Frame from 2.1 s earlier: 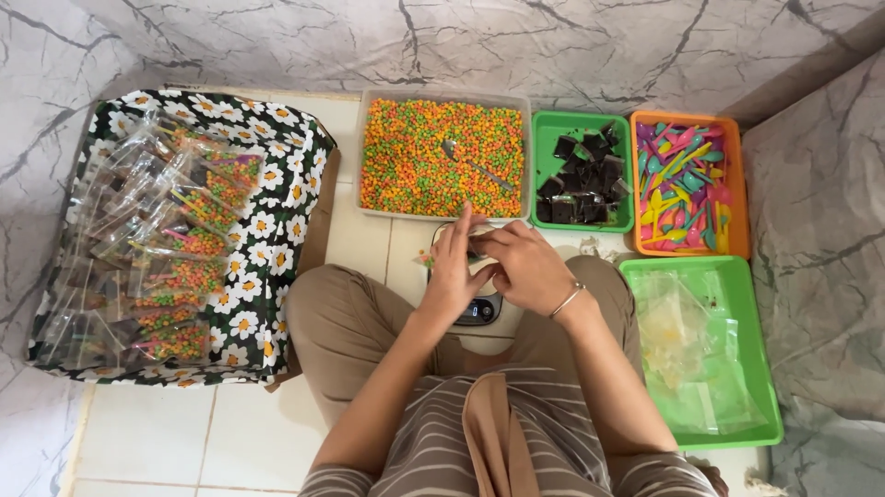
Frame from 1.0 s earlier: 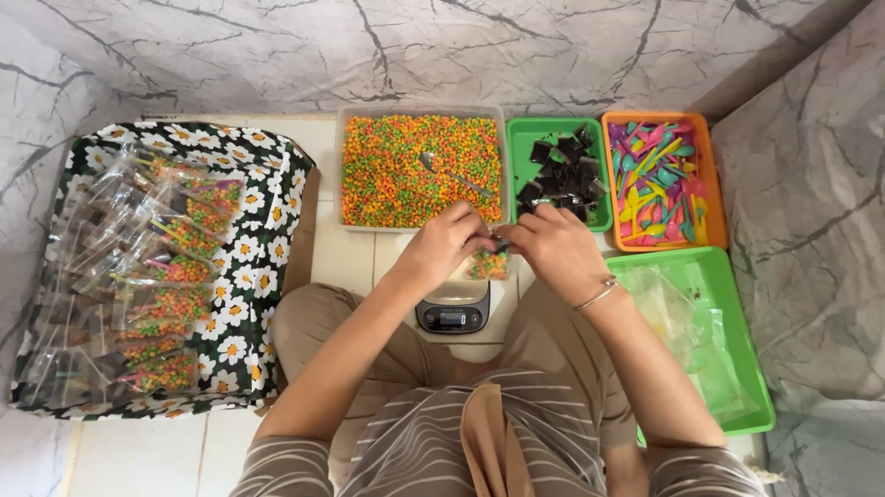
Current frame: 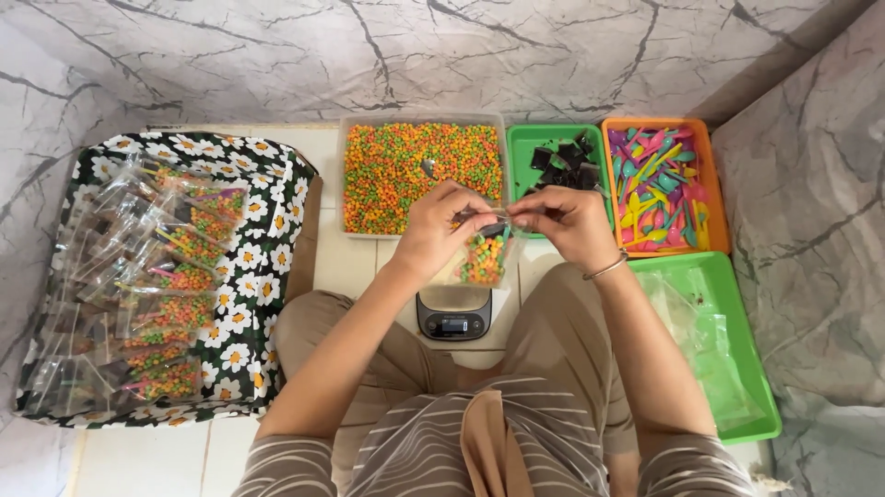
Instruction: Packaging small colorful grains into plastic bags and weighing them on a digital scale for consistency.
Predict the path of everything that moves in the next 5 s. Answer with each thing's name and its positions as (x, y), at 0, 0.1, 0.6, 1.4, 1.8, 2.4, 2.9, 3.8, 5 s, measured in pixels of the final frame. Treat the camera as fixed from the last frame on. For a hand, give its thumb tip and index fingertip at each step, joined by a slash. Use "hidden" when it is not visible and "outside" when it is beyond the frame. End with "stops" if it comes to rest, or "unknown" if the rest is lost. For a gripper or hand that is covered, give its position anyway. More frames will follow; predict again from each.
clear bag of colorful grains: (485, 254) (486, 257) (498, 261) (486, 252) (488, 253) (469, 250) (301, 233) (208, 185) (240, 186)
dark chocolate packet: (492, 229) (493, 229) (500, 225) (493, 230) (494, 237) (477, 233) (294, 224) hidden hidden
left hand: (493, 219)/(487, 211) (494, 217)/(486, 211) (501, 211)/(486, 197) (490, 222)/(488, 215) (491, 228)/(487, 222) (470, 230)/(469, 227) (274, 222)/(276, 217) (255, 220)/(255, 191) (334, 201)/(324, 206)
right hand: (512, 225)/(514, 213) (515, 224)/(517, 210) (521, 214)/(521, 191) (506, 229)/(508, 215) (504, 231)/(506, 223) (495, 228)/(493, 219) (408, 217)/(410, 212) (443, 310)/(447, 314) (521, 270)/(529, 269)

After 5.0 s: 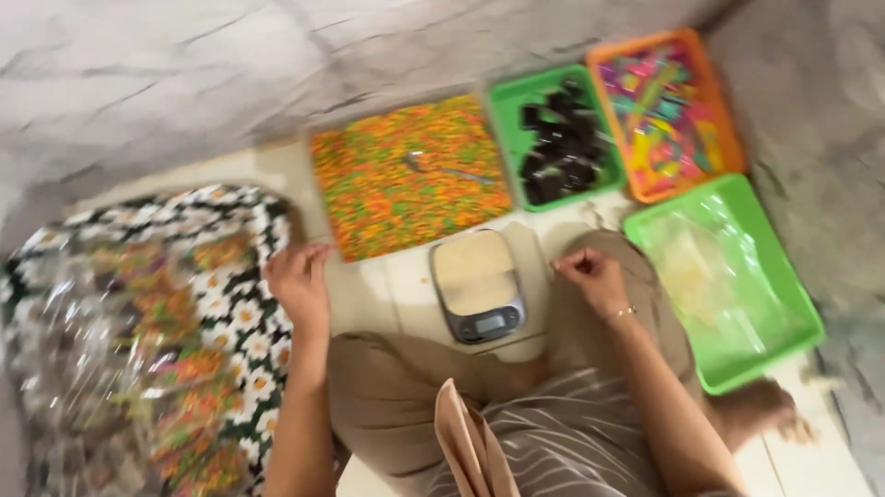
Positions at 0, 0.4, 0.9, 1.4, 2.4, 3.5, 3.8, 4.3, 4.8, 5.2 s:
clear zip bag: hidden hidden hidden hidden (660, 302) (693, 298) (677, 268) (668, 268) (642, 242) (645, 239)
crumpled white tissue: (603, 217) (604, 229) (585, 227) (613, 242) (617, 229) stops
left hand: (337, 245)/(327, 254) (401, 268)/(393, 273) (566, 241)/(565, 212) (613, 228)/(602, 242) (584, 247)/(590, 230) (665, 306)/(698, 238) (697, 266)/(665, 193) (652, 244)/(648, 242) (642, 250)/(633, 249) (635, 255)/(621, 253)
right hand: (554, 270)/(562, 267) (621, 238)/(621, 233) (593, 238)/(593, 230) (619, 247)/(627, 245) (650, 304)/(671, 296) (717, 258)/(700, 252) (718, 280)/(721, 269) (692, 277)/(700, 268) (624, 274)/(653, 245) (657, 261)/(658, 264)

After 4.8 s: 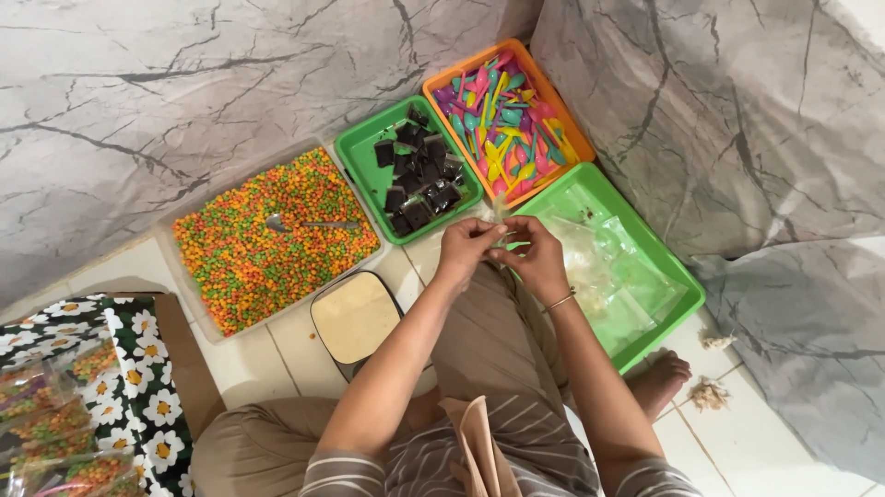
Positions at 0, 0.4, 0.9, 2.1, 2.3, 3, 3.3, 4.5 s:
clear zip bag: (498, 221) (495, 219) (485, 223) (484, 240) (477, 226) (463, 169) (456, 166) (196, 305)
small yellow plastic spoon: hidden hidden hidden hidden hidden hidden (525, 145) (200, 305)
left hand: (501, 228)/(497, 229) (492, 237)/(480, 239) (498, 256)/(480, 187) (502, 279)/(500, 211) (489, 258)/(481, 196) (482, 196)/(467, 136) (476, 189)/(461, 131) (234, 289)/(155, 295)
right hand: (488, 257)/(506, 221) (513, 236)/(511, 239) (509, 248)/(504, 236) (495, 245)/(499, 239) (511, 217)/(514, 210) (508, 183)/(520, 179) (543, 149)/(539, 144) (381, 225)/(376, 217)

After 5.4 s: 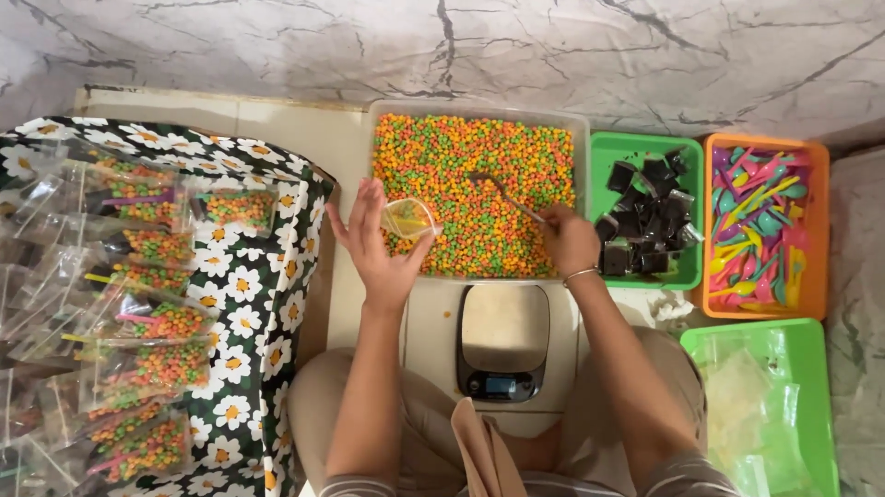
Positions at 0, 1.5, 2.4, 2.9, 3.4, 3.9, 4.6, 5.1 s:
clear zip bag: (408, 221) (492, 206) (397, 202) (449, 205) (470, 197) (395, 181) (386, 207) (470, 196)
metal spoon: (509, 197) (556, 208) (475, 226) (553, 202) (560, 213) (508, 221) (467, 239) (577, 201)
small yellow plastic spoon: (409, 224) hidden (398, 206) (447, 214) hidden hidden hidden hidden
left hand: (439, 224)/(381, 192) (504, 228)/(490, 163) (437, 219)/(381, 157) (467, 226)/(448, 167) (493, 219)/(457, 157) (421, 185)/(390, 155) (426, 222)/(374, 161) (483, 217)/(466, 165)
right hand: (543, 228)/(544, 221) (582, 199)/(575, 192) (504, 223)/(501, 220) (598, 195)/(589, 191) (591, 198)/(582, 193) (538, 214)/(532, 209) (492, 227)/(489, 225) (622, 187)/(614, 183)

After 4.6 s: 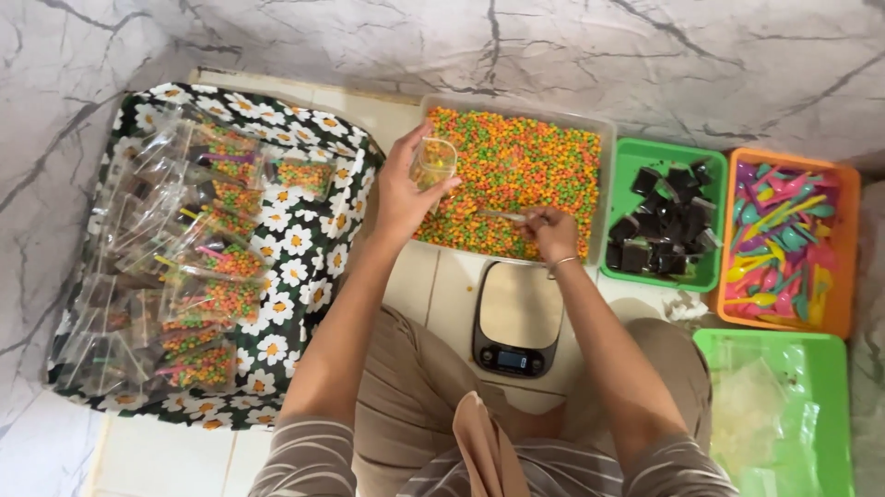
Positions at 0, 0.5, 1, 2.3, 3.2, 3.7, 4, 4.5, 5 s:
clear zip bag: (434, 164) (509, 175) (514, 169) (504, 167) (487, 155) (441, 142) (451, 149) (524, 163) (527, 161)
metal spoon: (503, 215) (594, 169) (567, 161) (601, 162) (565, 176) (488, 230) (522, 213) (605, 151) (585, 156)
left hand: (466, 182)/(429, 123) (519, 195)/(508, 147) (531, 186)/(508, 134) (528, 181)/(499, 130) (503, 156)/(485, 135) (473, 148)/(428, 107) (478, 155)/(440, 112) (545, 176)/(515, 128) (551, 171)/(516, 125)
right hand: (529, 214)/(527, 213) (652, 173)/(646, 170) (606, 174)/(598, 169) (658, 171)/(652, 169) (611, 193)/(607, 187) (511, 230)/(510, 226) (556, 215)/(555, 214) (655, 165)/(651, 161) (635, 176)/(631, 171)

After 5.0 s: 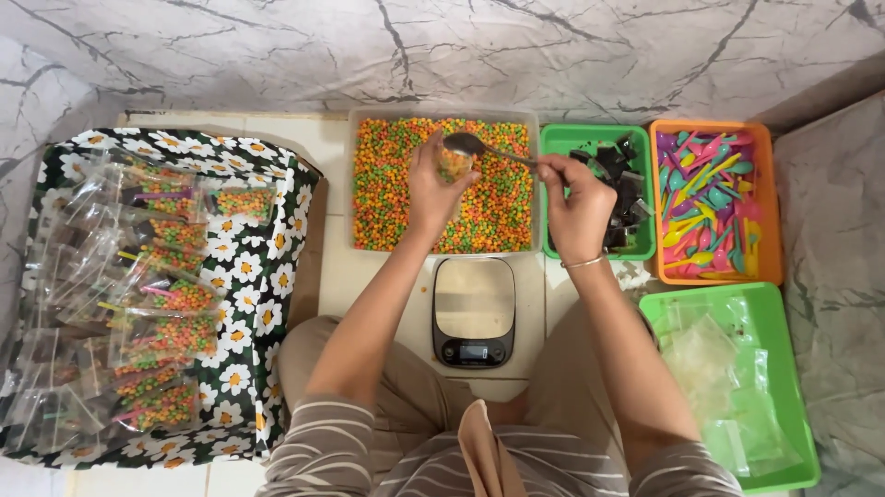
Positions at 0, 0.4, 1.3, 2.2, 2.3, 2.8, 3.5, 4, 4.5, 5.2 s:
clear zip bag: (454, 163) (418, 152) (435, 163) (435, 151) (444, 161) (450, 174) (452, 205) (453, 211) (457, 217) (466, 210)
metal spoon: (495, 152) (496, 193) (511, 144) (473, 214) (464, 215) stops
left hand: (478, 170)/(437, 130) (436, 148)/(405, 124) (457, 173)/(422, 134) (462, 144)/(417, 113) (467, 142)/(427, 117) (472, 153)/(420, 124) (450, 198)/(444, 197) (453, 204)/(446, 207) (455, 212)/(447, 206) (471, 206)/(459, 186)
right hand: (545, 164)/(540, 160) (528, 198)/(525, 195) (562, 152)/(558, 148) (483, 206)/(496, 186) (464, 202)/(471, 173) (473, 209)/(468, 204) (470, 209)/(486, 181) (469, 206)/(469, 193) (477, 203)/(478, 188) (480, 205)/(485, 181)

